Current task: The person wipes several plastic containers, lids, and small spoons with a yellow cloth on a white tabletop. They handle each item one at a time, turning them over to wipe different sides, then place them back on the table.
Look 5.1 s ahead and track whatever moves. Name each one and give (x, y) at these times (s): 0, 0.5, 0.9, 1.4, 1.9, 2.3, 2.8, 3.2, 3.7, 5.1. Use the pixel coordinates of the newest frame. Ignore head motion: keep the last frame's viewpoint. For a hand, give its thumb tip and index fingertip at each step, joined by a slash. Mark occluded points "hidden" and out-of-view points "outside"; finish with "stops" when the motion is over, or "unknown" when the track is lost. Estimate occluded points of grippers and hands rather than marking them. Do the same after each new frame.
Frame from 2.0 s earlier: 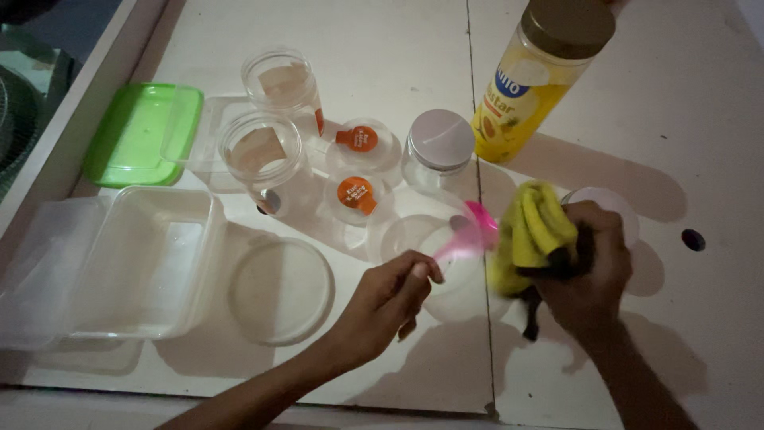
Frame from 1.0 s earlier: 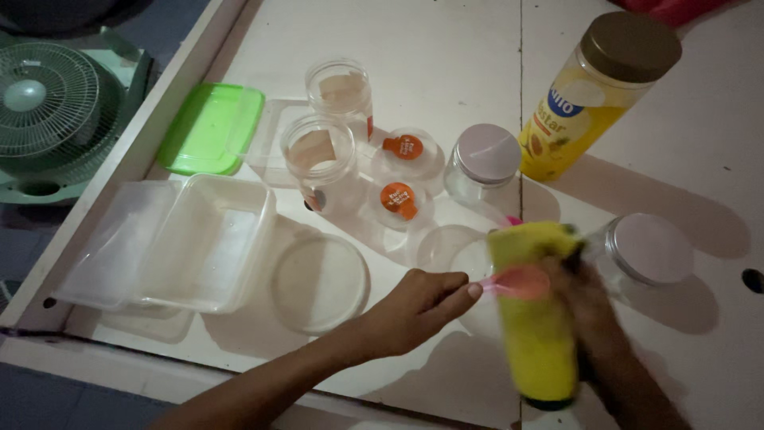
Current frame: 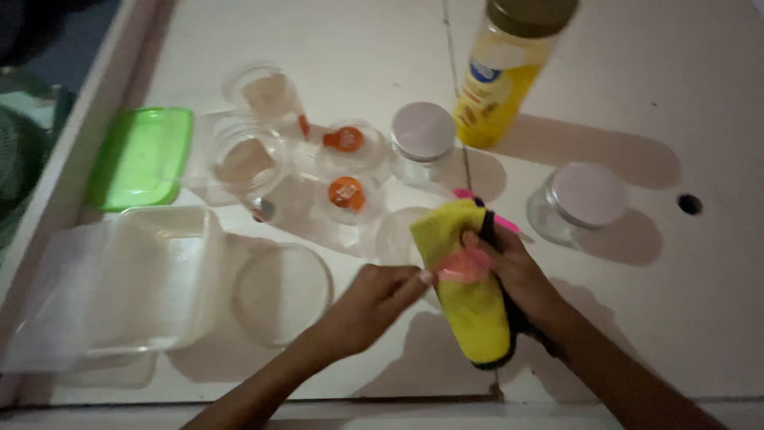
yellow cloth with black edging: (470, 284) (493, 269) (526, 246) (489, 230) (483, 253) (514, 228) (487, 241) (491, 241) (459, 249) (471, 275)
translucent pink plastic spoon: (458, 268) (448, 256) (431, 239) (427, 224) (453, 256) (412, 252) (389, 257) (419, 243) (433, 269) (421, 219)
left hand: (429, 276)/(405, 299) (421, 267)/(391, 297) (392, 240)/(389, 285) (402, 254)/(400, 265) (417, 272)/(413, 282) (399, 271)/(391, 275) (380, 241)/(388, 238) (417, 277)/(429, 249) (416, 276)/(436, 273) (404, 261)/(416, 241)
right hand: (467, 233)/(452, 231) (491, 218)/(465, 222) (545, 196)/(517, 200) (496, 206)/(486, 202) (487, 225)/(461, 205) (532, 206)/(515, 184) (498, 218)/(486, 197) (509, 225)/(499, 205) (469, 264)/(473, 252) (486, 277)/(478, 252)

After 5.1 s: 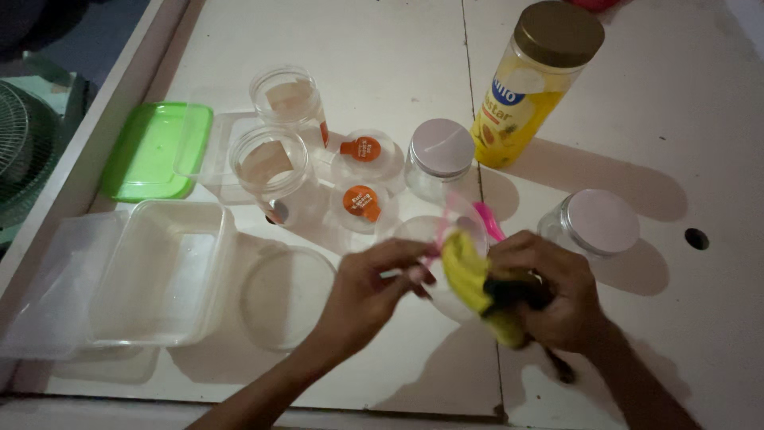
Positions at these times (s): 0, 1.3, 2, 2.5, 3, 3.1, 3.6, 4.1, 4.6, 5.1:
yellow cloth with black edging: (489, 290) (446, 369) stops
translucent pink plastic spoon: (443, 232) (451, 283) (506, 212) (492, 224) (495, 222) (492, 223) (494, 223) (494, 235) stops
left hand: (424, 273)/(436, 253) (434, 305)/(447, 272) (422, 312)/(431, 290) (404, 306)/(427, 292) (400, 306)/(426, 291) (399, 307)/(426, 291) (398, 305)/(426, 290) (415, 310)/(427, 293) (415, 314)/(424, 289) (402, 326)/(412, 298)
right hand: (502, 293)/(497, 268) (477, 300)/(456, 285) (508, 238)/(503, 220) (494, 246)/(493, 235) (497, 246)/(497, 231) (500, 250)/(502, 238) (502, 255)/(501, 223) (466, 263)/(469, 248) (446, 338)/(447, 318) outside/(443, 373)

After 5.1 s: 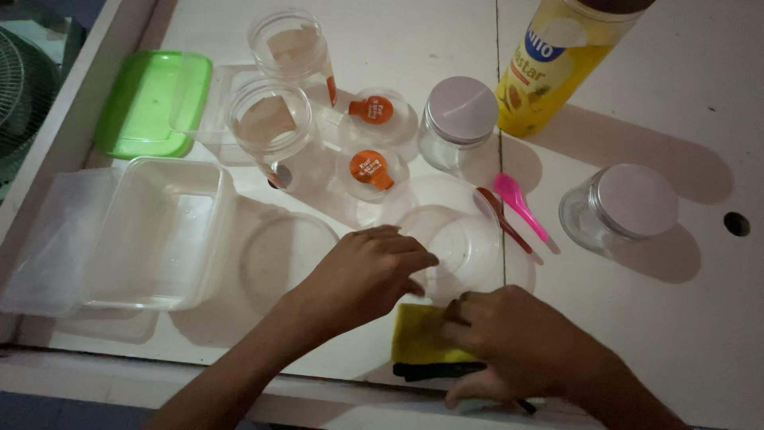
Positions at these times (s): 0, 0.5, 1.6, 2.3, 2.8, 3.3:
yellow cloth with black edging: (448, 344) (438, 342) (503, 226) (481, 228) (489, 237) (476, 247)
clear round plastic tub: (438, 242) (438, 227) (427, 221) (420, 231) (424, 232) (419, 227)
left hand: (414, 296)/(426, 268) (415, 273)/(411, 268) (403, 203)/(392, 207) (419, 209)/(405, 238) (409, 204)/(399, 231) (407, 199)/(398, 235)
right hand: (458, 406)/(454, 346) (459, 381)/(436, 339) (503, 225)/(517, 184) (471, 250)/(493, 210) (477, 252)/(498, 214) (476, 245)/(476, 227)

